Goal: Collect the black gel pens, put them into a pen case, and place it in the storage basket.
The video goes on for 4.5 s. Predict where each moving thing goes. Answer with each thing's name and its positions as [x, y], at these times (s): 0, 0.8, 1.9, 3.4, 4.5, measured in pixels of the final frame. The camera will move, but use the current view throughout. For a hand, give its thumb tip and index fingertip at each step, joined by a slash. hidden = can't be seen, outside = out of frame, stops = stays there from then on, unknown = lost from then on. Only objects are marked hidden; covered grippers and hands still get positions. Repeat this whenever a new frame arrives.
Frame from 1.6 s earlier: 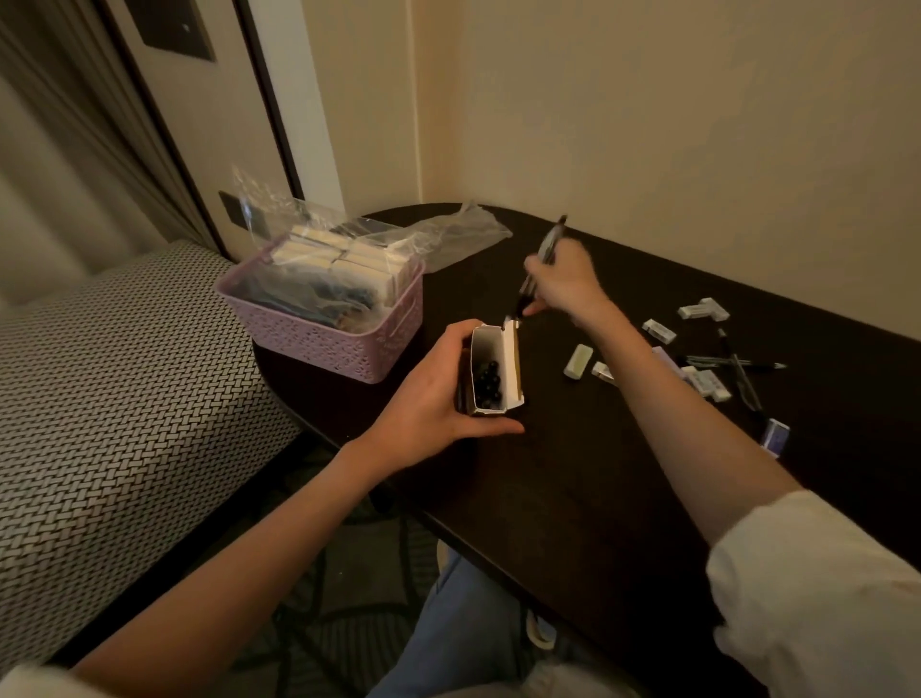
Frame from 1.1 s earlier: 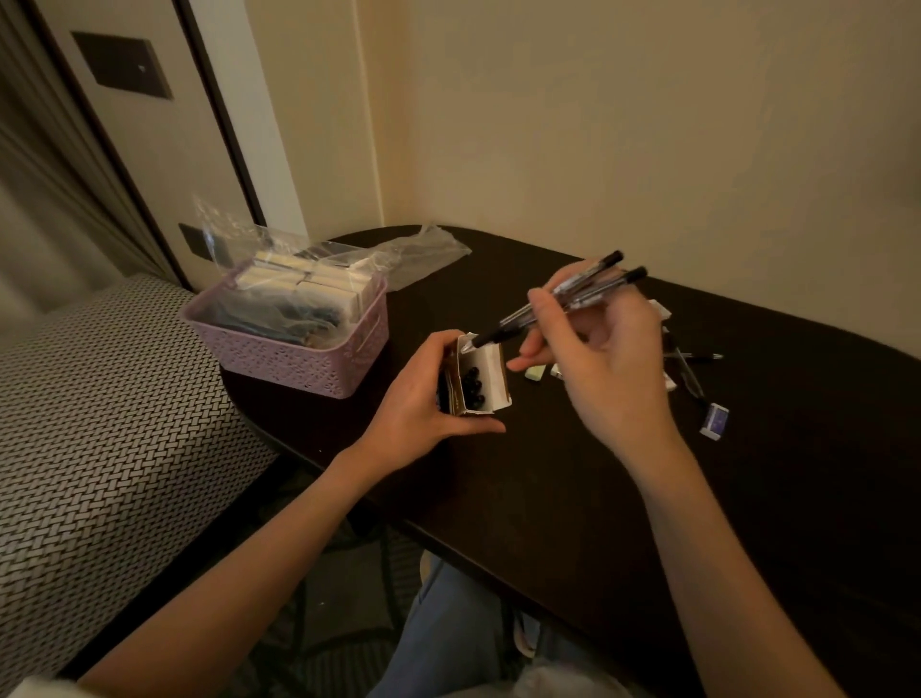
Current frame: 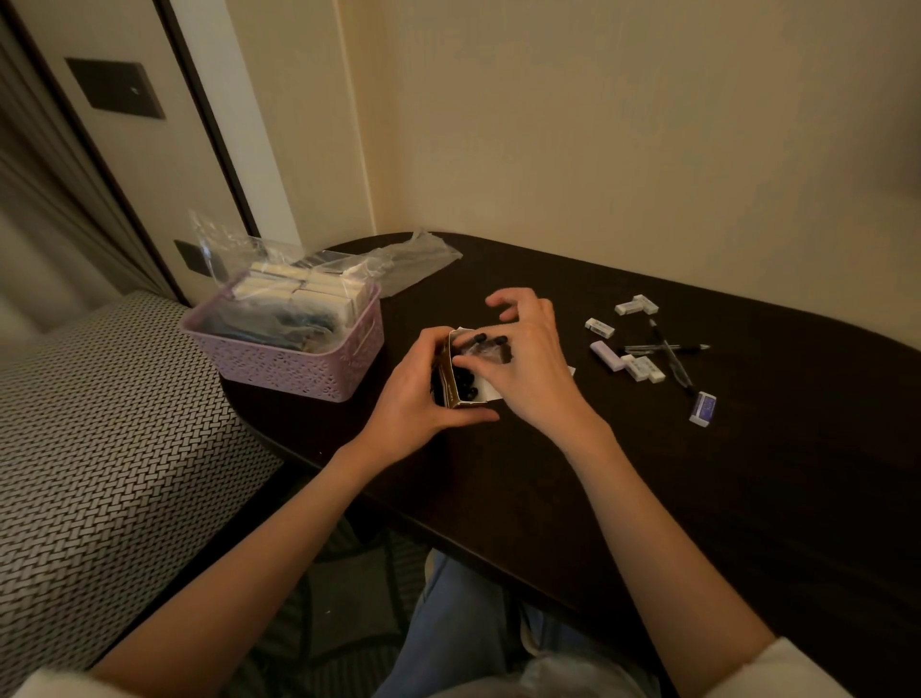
black and gold pen box: [460, 373] [459, 375] [456, 384] [551, 357] [536, 353]
black gel pen: [671, 354] [671, 354] [671, 354] [668, 349] [672, 311]
left hand: [498, 414]/[469, 335] [497, 414]/[466, 337] [495, 427]/[466, 346] [575, 397]/[556, 319] [559, 390]/[538, 313]
right hand: [457, 358]/[459, 337] [459, 346]/[458, 337] [459, 404]/[453, 401] [662, 347]/[684, 347] [654, 319]/[659, 306]

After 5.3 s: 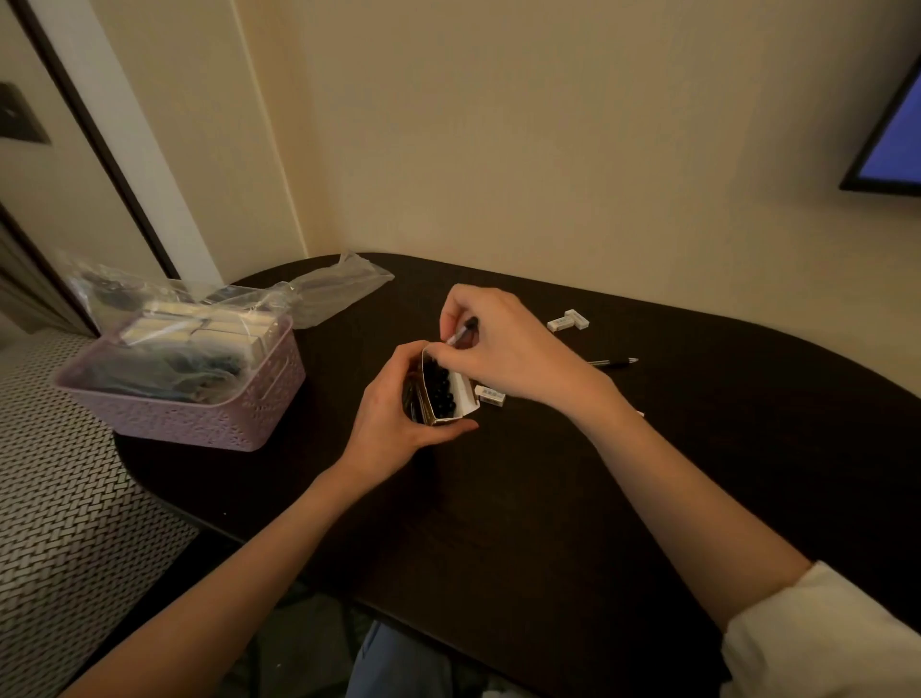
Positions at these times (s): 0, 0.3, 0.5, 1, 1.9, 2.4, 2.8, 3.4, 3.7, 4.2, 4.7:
black and gold pen box: [436, 389] [433, 386] [434, 387] [437, 388] [435, 404] [437, 416] [437, 414] [438, 414] [439, 413] [444, 412] [451, 409]
black gel pen: [460, 335] [441, 350] hidden hidden hidden hidden hidden hidden hidden hidden hidden
black gel pen: [604, 363] [604, 363] [604, 363] [604, 363] [521, 301] [452, 317] [429, 339] [430, 378] [431, 376] hidden hidden
left hand: [473, 421]/[443, 344] [468, 417]/[438, 342] [470, 419]/[440, 344] [470, 424]/[440, 347] [468, 441]/[439, 361] [471, 453]/[440, 369] [473, 446]/[440, 366] [474, 441]/[444, 362] [475, 440]/[445, 363] [483, 430]/[452, 355] [494, 430]/[461, 352]
right hand: [424, 344]/[438, 333] [429, 362]/[429, 344] [432, 347]/[430, 341] [592, 360]/[576, 333] [520, 289]/[530, 244] [449, 315]/[479, 224] [424, 353]/[425, 282] [430, 357]/[418, 346] [434, 359]/[427, 350] [442, 358]/[435, 350] [460, 359]/[453, 358]

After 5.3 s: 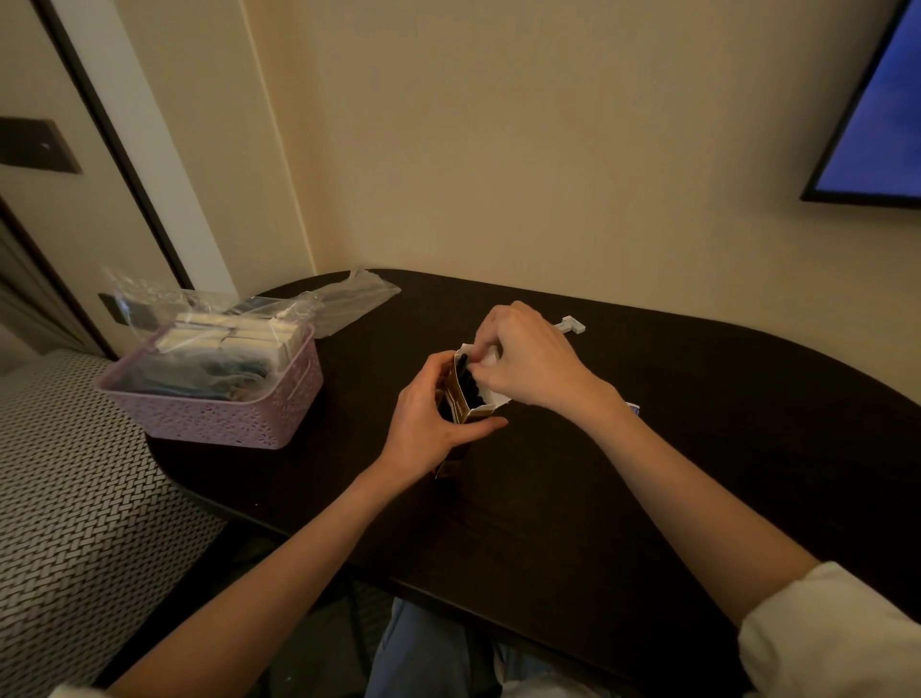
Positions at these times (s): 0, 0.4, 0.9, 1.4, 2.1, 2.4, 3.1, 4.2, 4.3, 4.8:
black and gold pen box: [462, 400] [460, 403] [459, 405] [450, 409] [456, 404] [455, 399] [437, 412] stops
left hand: [503, 418]/[471, 351] [501, 416]/[469, 352] [497, 417]/[464, 352] [490, 414]/[460, 351] [496, 412]/[456, 347] [497, 404]/[451, 332] [454, 380]/[429, 344] [457, 372]/[430, 336] [457, 375]/[430, 336] [460, 400]/[426, 341]
right hand: [468, 357]/[467, 356] [462, 361]/[461, 359] [451, 356]/[451, 353] [444, 356]/[440, 359] [457, 332]/[457, 317] [478, 349]/[476, 320] [453, 349]/[448, 321] [439, 333]/[426, 345] [435, 344]/[423, 335] [433, 348]/[425, 339]

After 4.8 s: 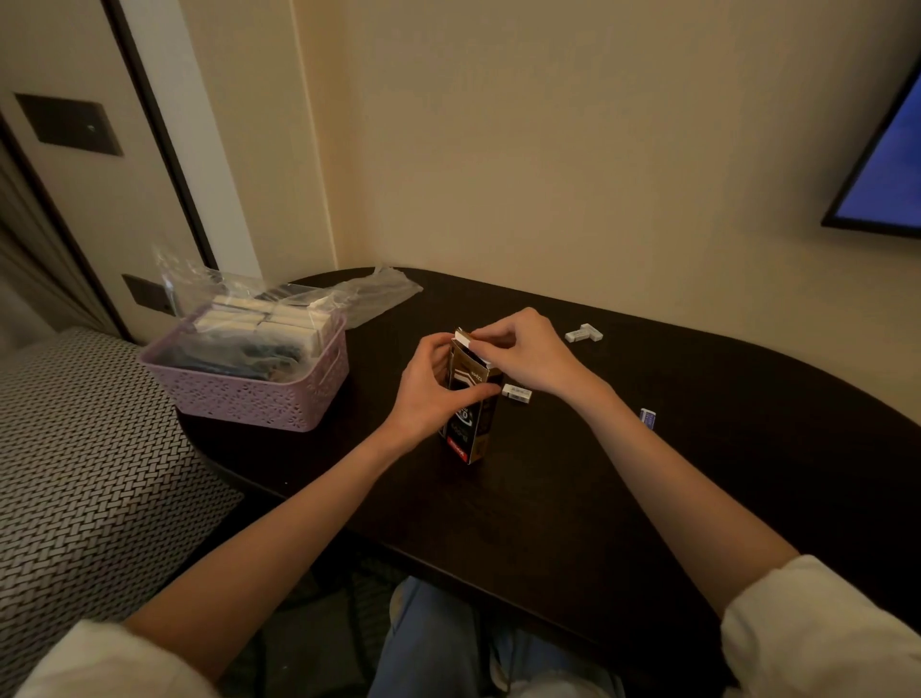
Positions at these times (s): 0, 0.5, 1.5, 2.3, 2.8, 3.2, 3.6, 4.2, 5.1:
black and gold pen box: [471, 403] [473, 407] [471, 405] [449, 357] [263, 299] [237, 336] [227, 345] stops
left hand: [492, 393]/[460, 336] [495, 391]/[464, 338] [483, 401]/[456, 340] [433, 409]/[413, 351] [219, 329]/[226, 271] [182, 361]/[215, 321] [181, 351]/[204, 294] [187, 313]/[188, 284] [408, 331]/[401, 297]
right hand: [470, 341]/[462, 333] [473, 344]/[461, 333] [475, 356]/[460, 339] [475, 327]/[482, 301] [294, 299]/[313, 273] [263, 328]/[290, 316] [244, 348]/[275, 333] [316, 318]/[321, 305] [496, 328]/[505, 304]

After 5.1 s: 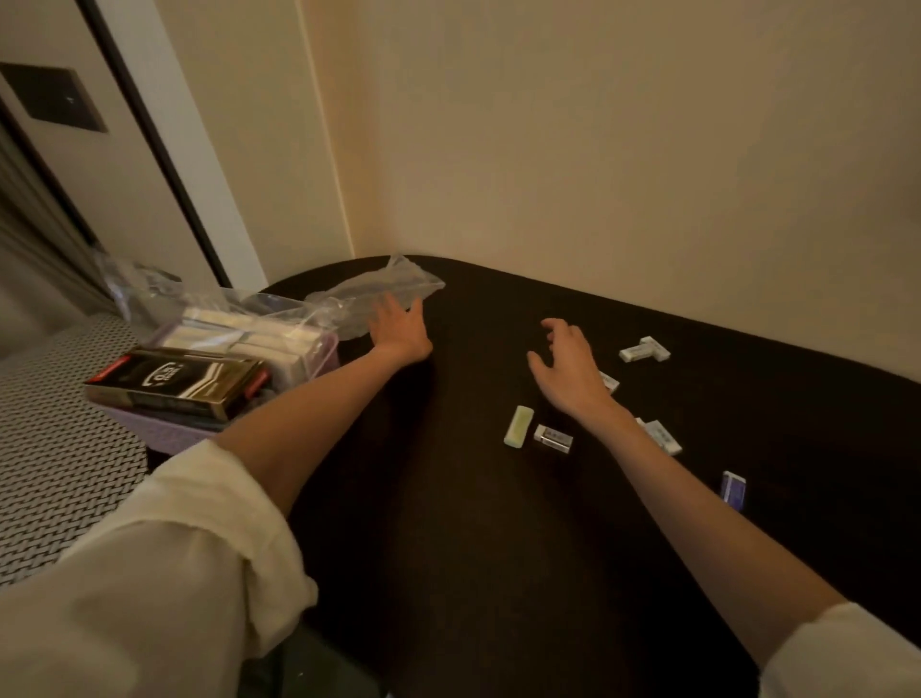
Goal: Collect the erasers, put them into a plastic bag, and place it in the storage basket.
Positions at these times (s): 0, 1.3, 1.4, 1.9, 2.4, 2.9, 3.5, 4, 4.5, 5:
clear plastic bag: [378, 295] [426, 372] [432, 401] [462, 410] [460, 419] [481, 432] [474, 455] stops
green and white eraser pair: [535, 432] [529, 450] [528, 451] [554, 434] [564, 447] [538, 454] [518, 491] [522, 513] stops
blue eraser: [732, 491] [732, 491] [732, 491] [732, 491] [732, 491] [732, 491] [732, 491] [732, 491] [673, 445] [619, 404]
left hand: [423, 343]/[416, 300] [434, 377]/[432, 370] [433, 410]/[434, 399] [504, 451]/[456, 419] [487, 426]/[482, 411] [500, 421]/[503, 413] [503, 428]/[512, 437] [526, 432]/[516, 380] [531, 410]/[521, 411] [524, 399]/[522, 405]
right hand: [530, 350]/[544, 317] [515, 445]/[515, 415] [513, 456]/[511, 432] [554, 432]/[553, 407] [564, 450]/[556, 435] [518, 442]/[517, 437] [519, 462]/[500, 444] [659, 464]/[644, 445] [693, 491]/[721, 462] [610, 411]/[603, 382]

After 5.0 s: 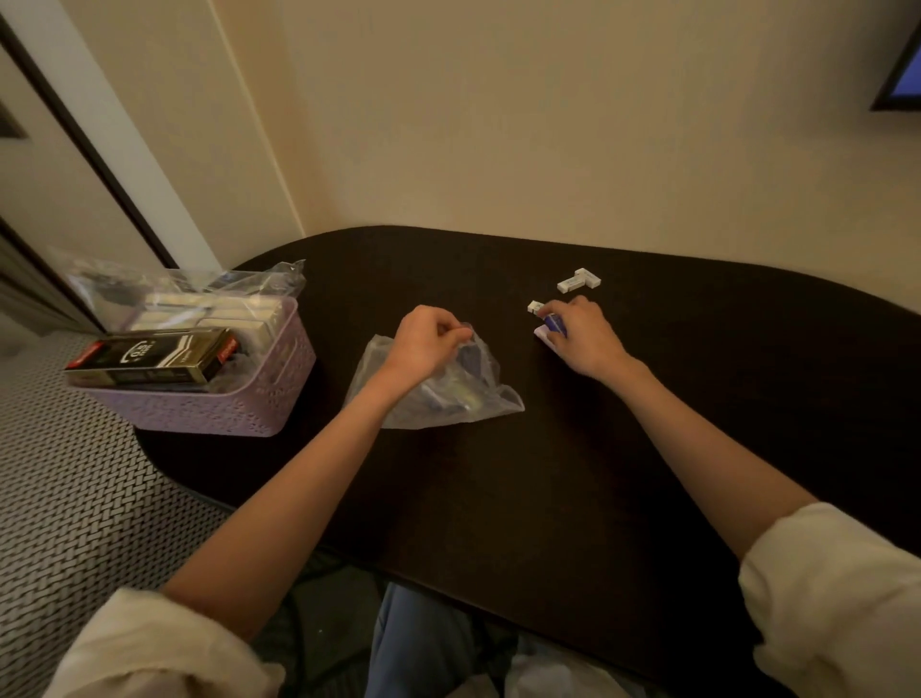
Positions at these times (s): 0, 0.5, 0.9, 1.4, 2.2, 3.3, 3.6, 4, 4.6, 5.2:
blue eraser: [554, 324] [541, 331] [487, 379] [450, 398] stops
pink eraser: [544, 335] [536, 336] [488, 392] [448, 409] stops
pair of white erasers: [588, 348] [588, 348] [588, 348] [588, 348] [579, 344] [489, 399] stops
white eraser: [535, 307] [535, 307] [535, 307] [535, 307] [535, 307] [535, 307] [541, 310] [509, 325] hidden hidden
right hand: [547, 331]/[540, 309] [545, 341]/[529, 313] [483, 394]/[483, 370] [469, 378]/[468, 367] [570, 347]/[592, 329] [552, 334]/[553, 315] [535, 321]/[541, 295] [508, 327]/[514, 315] [491, 352]/[501, 355] [559, 307]/[582, 259]

